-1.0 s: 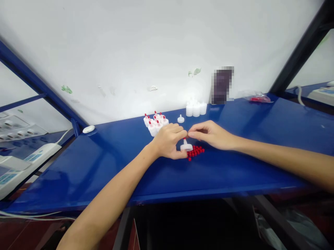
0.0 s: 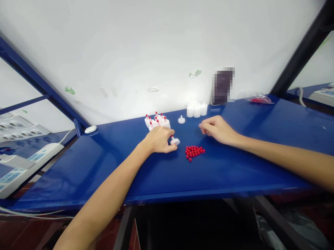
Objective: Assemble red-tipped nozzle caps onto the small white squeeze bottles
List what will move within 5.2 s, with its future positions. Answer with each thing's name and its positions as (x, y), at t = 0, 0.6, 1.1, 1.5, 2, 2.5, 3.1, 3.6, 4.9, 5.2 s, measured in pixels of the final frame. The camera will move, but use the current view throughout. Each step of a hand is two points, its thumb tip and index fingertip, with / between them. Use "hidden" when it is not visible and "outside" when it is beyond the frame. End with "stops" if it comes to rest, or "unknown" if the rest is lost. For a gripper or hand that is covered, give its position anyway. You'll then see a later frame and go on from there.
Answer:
white nozzle cap: (175, 141) (175, 137) (171, 137) (169, 134) hidden hidden hidden hidden (168, 135) (168, 135)
white nozzle cap: (182, 120) (182, 120) (183, 124) (188, 130) (186, 130) (191, 130) (191, 136) (190, 133) (160, 121) (163, 122)
small red tip: hidden hidden hidden hidden hidden (187, 147) (183, 132) (185, 127) hidden hidden
left hand: (174, 144)/(168, 142) (180, 145)/(167, 134) (177, 141)/(166, 131) (175, 135)/(171, 131) (183, 148)/(187, 148) (184, 147)/(186, 148) (183, 132)/(180, 133) (189, 138)/(187, 129) (164, 120)/(162, 122) (166, 122)/(164, 124)
right hand: (199, 126)/(206, 135) (193, 132)/(185, 127) (190, 131)/(181, 125) (193, 137)/(188, 131) (193, 135)/(184, 131) (192, 134)/(188, 131) (193, 137)/(187, 137) (190, 135)/(191, 133) (197, 118)/(194, 106) (198, 120)/(190, 110)

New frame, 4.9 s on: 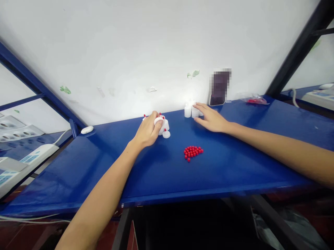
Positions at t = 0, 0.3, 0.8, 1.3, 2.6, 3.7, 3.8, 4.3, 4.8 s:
white nozzle cap: (159, 121) (162, 122) (163, 124) (163, 124) (166, 126) (164, 124) (162, 127) (163, 127) (164, 131)
white nozzle cap: (195, 110) (194, 112) (189, 120) stops
left hand: (162, 120)/(160, 122) (164, 122)/(162, 124) (165, 124)/(162, 128) (166, 124)/(161, 128) (171, 135)/(164, 122) (166, 131)/(164, 129) (167, 133)/(165, 131) (169, 133)/(167, 131) (172, 132)/(167, 131)
right hand: (195, 118)/(192, 106) (196, 120)/(189, 110) (194, 128)/(185, 120) stops

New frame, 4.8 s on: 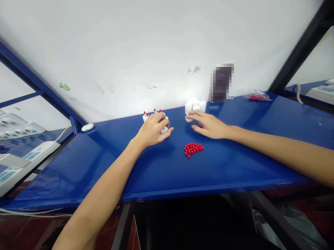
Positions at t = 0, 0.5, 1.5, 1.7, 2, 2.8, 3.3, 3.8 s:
white nozzle cap: (189, 119) (189, 119) (189, 120) (189, 119) (191, 123) (190, 134) stops
small red tip: hidden hidden hidden (191, 155) (186, 138) (182, 127) stops
left hand: (173, 129)/(167, 128) (186, 137)/(178, 141) (189, 157)/(191, 159) (191, 157)/(192, 158) (187, 139)/(184, 138) (184, 126)/(183, 126) (191, 138)/(186, 132) (188, 138)/(185, 129)
right hand: (193, 127)/(185, 118) (193, 126)/(185, 119) (193, 126)/(185, 119) (194, 126)/(185, 119) (194, 129)/(186, 124) (193, 134)/(188, 134) (192, 132)/(190, 132) (192, 134)/(189, 135)

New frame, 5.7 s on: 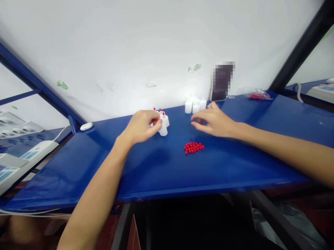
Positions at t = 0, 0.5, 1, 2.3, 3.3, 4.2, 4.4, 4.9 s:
white nozzle cap: hidden (202, 106) (202, 108) (195, 115) (195, 134) (187, 128) (189, 128) (186, 131)
left hand: (161, 122)/(154, 129) (160, 121)/(159, 122) (159, 117)/(159, 118) (194, 144)/(197, 141) (189, 128)/(186, 127) (189, 131)/(188, 122) (188, 132)/(188, 126) (184, 133)/(187, 126)
right hand: (193, 124)/(194, 123) (202, 115)/(198, 103) (202, 116)/(198, 109) (195, 122)/(193, 118) (196, 139)/(196, 139) (189, 135)/(196, 135) (191, 133)/(195, 135) (192, 137)/(191, 136)

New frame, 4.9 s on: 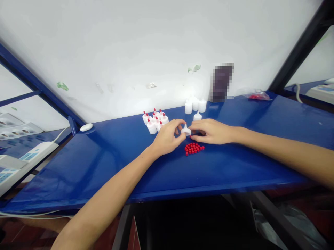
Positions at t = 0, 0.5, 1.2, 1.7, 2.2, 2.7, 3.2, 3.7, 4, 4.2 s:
white nozzle cap: (186, 131) (189, 134) (189, 132) (186, 130) (189, 130) (190, 136) (187, 132) (176, 122) (174, 130) (170, 130)
left hand: (185, 134)/(187, 126) (185, 137)/(190, 127) (184, 134)/(192, 121) (183, 131)/(188, 117) (188, 134)/(187, 121) (188, 139)/(185, 132) (185, 136)/(187, 122) (175, 118)/(175, 116) (174, 128)/(174, 128) (170, 127)/(171, 126)
right hand: (193, 138)/(191, 137) (191, 127)/(192, 125) (191, 123)/(189, 122) (190, 129)/(185, 122) (192, 135)/(185, 124) (193, 140)/(187, 130) (192, 136)/(186, 125) (192, 124)/(188, 117) (201, 115)/(199, 112) (199, 117)/(198, 114)

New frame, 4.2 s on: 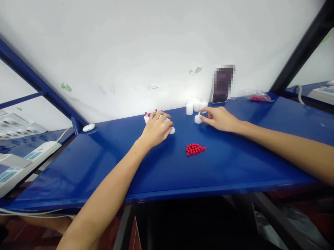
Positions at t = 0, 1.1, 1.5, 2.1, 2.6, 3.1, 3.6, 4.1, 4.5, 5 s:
white nozzle cap: (198, 118) (197, 131) (197, 130) (196, 132) (198, 133) (196, 131) (190, 130) (188, 131) (190, 133) (193, 134)
small red tip: hidden hidden hidden (190, 142) (188, 131) (187, 126) (188, 121) (187, 123) (189, 125) (191, 126)
left hand: (171, 127)/(172, 126) (185, 143)/(194, 144) (187, 144)/(199, 147) (187, 141)/(192, 142) (188, 133)/(189, 133) (188, 127)/(186, 127) (190, 134)/(189, 121) (186, 135)/(188, 123) (186, 137)/(192, 126) (191, 139)/(194, 127)
right hand: (200, 118)/(199, 115) (200, 136)/(194, 132) (199, 135)/(194, 132) (198, 136)/(193, 133) (200, 137)/(195, 135) (195, 137)/(191, 133) (191, 135)/(183, 118) (190, 137)/(182, 120) (194, 136)/(186, 125) (193, 137)/(189, 128)

